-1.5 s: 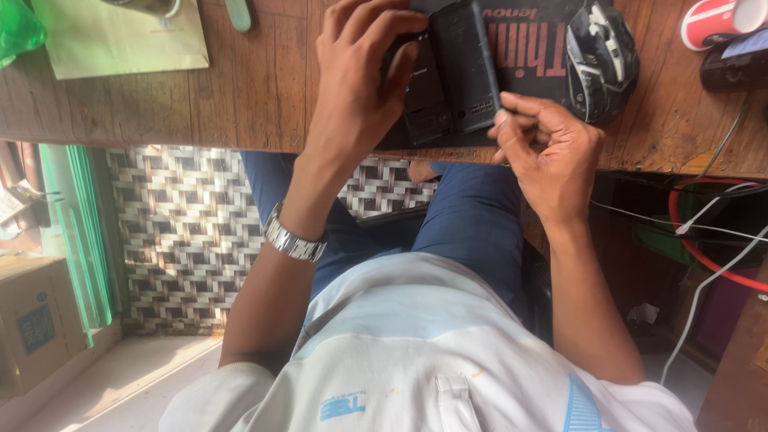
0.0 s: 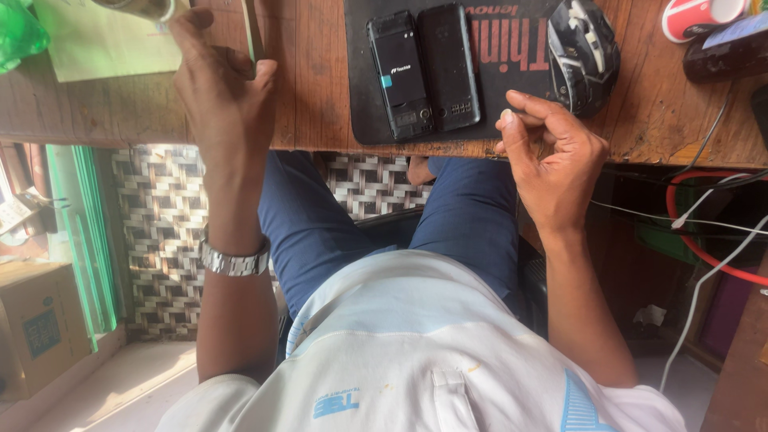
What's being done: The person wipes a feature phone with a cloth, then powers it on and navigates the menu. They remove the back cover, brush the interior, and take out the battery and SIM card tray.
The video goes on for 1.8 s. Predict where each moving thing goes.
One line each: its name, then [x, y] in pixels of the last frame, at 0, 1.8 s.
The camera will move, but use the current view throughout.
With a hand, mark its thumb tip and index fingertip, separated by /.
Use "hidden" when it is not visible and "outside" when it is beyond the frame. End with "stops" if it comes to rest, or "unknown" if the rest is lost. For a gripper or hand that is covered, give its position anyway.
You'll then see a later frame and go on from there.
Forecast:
left hand: [266, 66]/[215, 20] [451, 147]/[453, 110]
right hand: [506, 116]/[510, 96] outside/[507, 23]

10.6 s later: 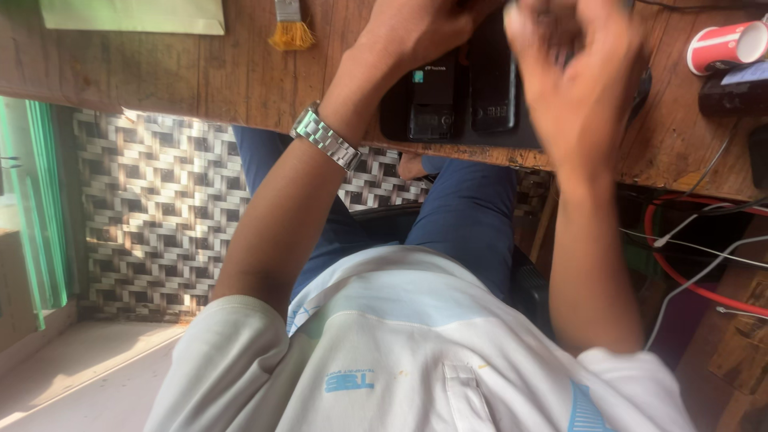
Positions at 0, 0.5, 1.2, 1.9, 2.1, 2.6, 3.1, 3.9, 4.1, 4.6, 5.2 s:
black feature phone body: hidden hidden [427, 74] [443, 74] stops
black phone back cover: [493, 74] [506, 75] [507, 76] [503, 73] [499, 76] [499, 75] [506, 56] stops
black phone battery: hidden hidden [425, 67] [442, 66] [441, 64] [441, 63] [442, 65] [445, 66] [445, 65] [452, 52] [454, 46]
right hand: [504, 25]/[523, 21] [475, 142]/[490, 113] [488, 140]/[492, 121] [477, 140]/[504, 93] [480, 133]/[494, 103] [487, 117]/[499, 101] [439, 99]/[457, 97] [433, 106]/[452, 114] [436, 107]/[451, 111] [455, 76]/[469, 63] [467, 49]/[480, 40]

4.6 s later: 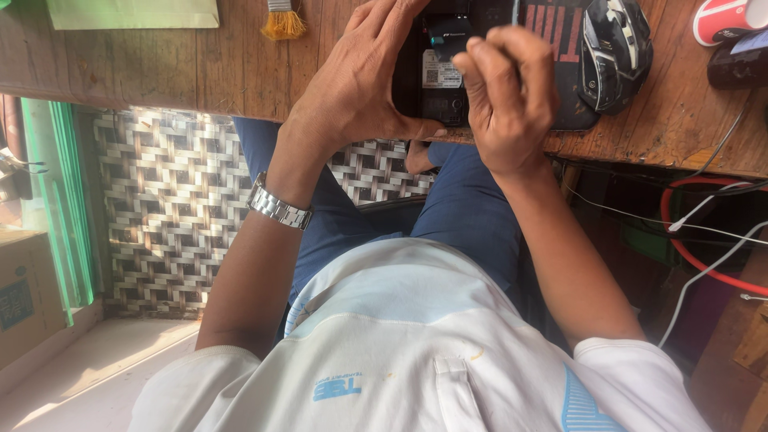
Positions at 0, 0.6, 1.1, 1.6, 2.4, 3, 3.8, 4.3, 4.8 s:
black phone battery: [449, 37] [450, 31] [452, 54] [474, 54] [456, 63] [457, 65] [450, 65] [452, 71] [462, 95]
left hand: [432, 139]/outside [433, 138]/outside [442, 147]/outside [445, 119]/outside [435, 62]/[434, 24] [437, 64]/[427, 30] [430, 65]/[421, 36] [251, 161]/[228, 142] [254, 304]/[258, 333]
right hand: [452, 61]/[466, 47] [462, 33]/[475, 23] [448, 94]/[468, 72] [471, 90]/[486, 83] [457, 102]/[470, 89] [459, 103]/[472, 91] [455, 102]/[467, 90] [458, 107]/[471, 97] [464, 132]/[479, 118]

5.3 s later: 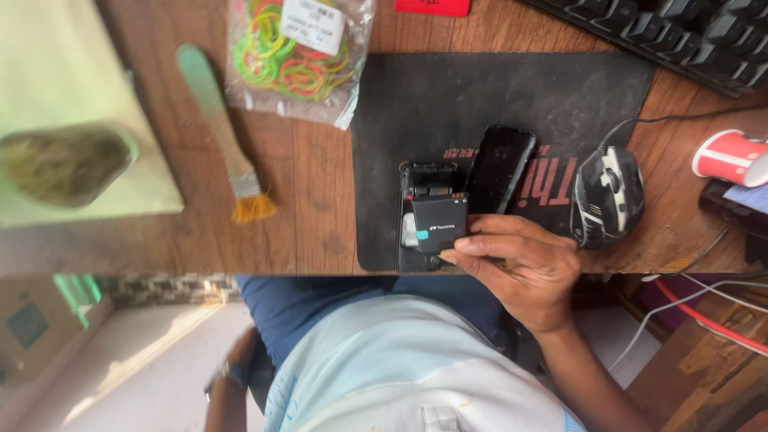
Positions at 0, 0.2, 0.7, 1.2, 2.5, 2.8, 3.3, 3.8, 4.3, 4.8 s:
black phone battery: [440, 224] [426, 217] [447, 173] [446, 169] [437, 180] [438, 166] [439, 174] [442, 167] [438, 166] [436, 163]
left hand: [267, 307]/[280, 307] [245, 282]/[249, 279] [237, 271]/[220, 267] [397, 205]/[391, 203] [396, 174]/[389, 150] [396, 276]/[392, 251] [411, 174]/[392, 138] [410, 166]/[398, 125] [411, 160]/[416, 130] [408, 153]/[410, 119]
right hand: [452, 251]/[462, 239] [442, 249]/[450, 236] [446, 206]/[466, 201] [452, 203]/[469, 199] [446, 216]/[467, 203] [447, 204]/[467, 193] [449, 197]/[468, 186] [452, 192]/[470, 181] [448, 192]/[465, 183] [444, 192]/[459, 184]

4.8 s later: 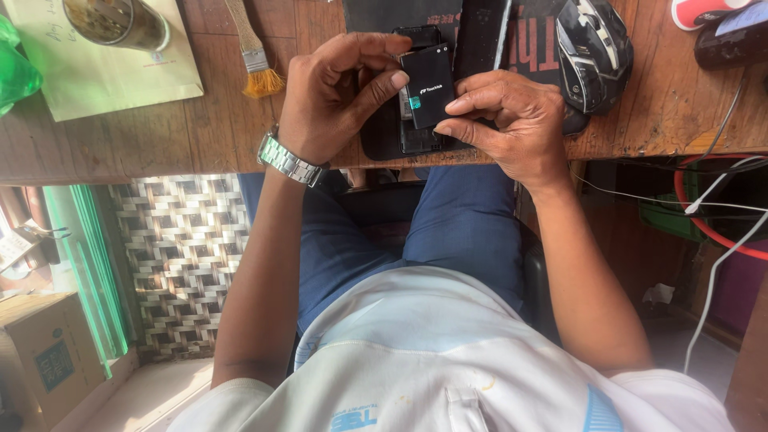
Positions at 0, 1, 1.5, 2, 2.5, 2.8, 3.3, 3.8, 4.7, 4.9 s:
black phone battery: [430, 88] [426, 79] [433, 103] [434, 95] [432, 87] [432, 97] [427, 89] [432, 92] [420, 98] [423, 101]
left hand: [403, 79]/[400, 46] [410, 73]/[405, 48] [413, 110]/[403, 90] [411, 105]/[401, 87] [407, 102]/[398, 85] [407, 110]/[400, 93] [405, 96]/[401, 78] [421, 118]/[415, 39] [408, 93]/[397, 26] [409, 94]/[404, 29]
right hand: [443, 123]/[454, 108] [438, 108]/[474, 108] [443, 103]/[461, 100] [444, 98]/[460, 91] [443, 97]/[459, 90] [443, 100]/[458, 94] [446, 103]/[466, 88] [435, 116]/[437, 118] [409, 147]/[439, 56] [410, 149]/[439, 64]

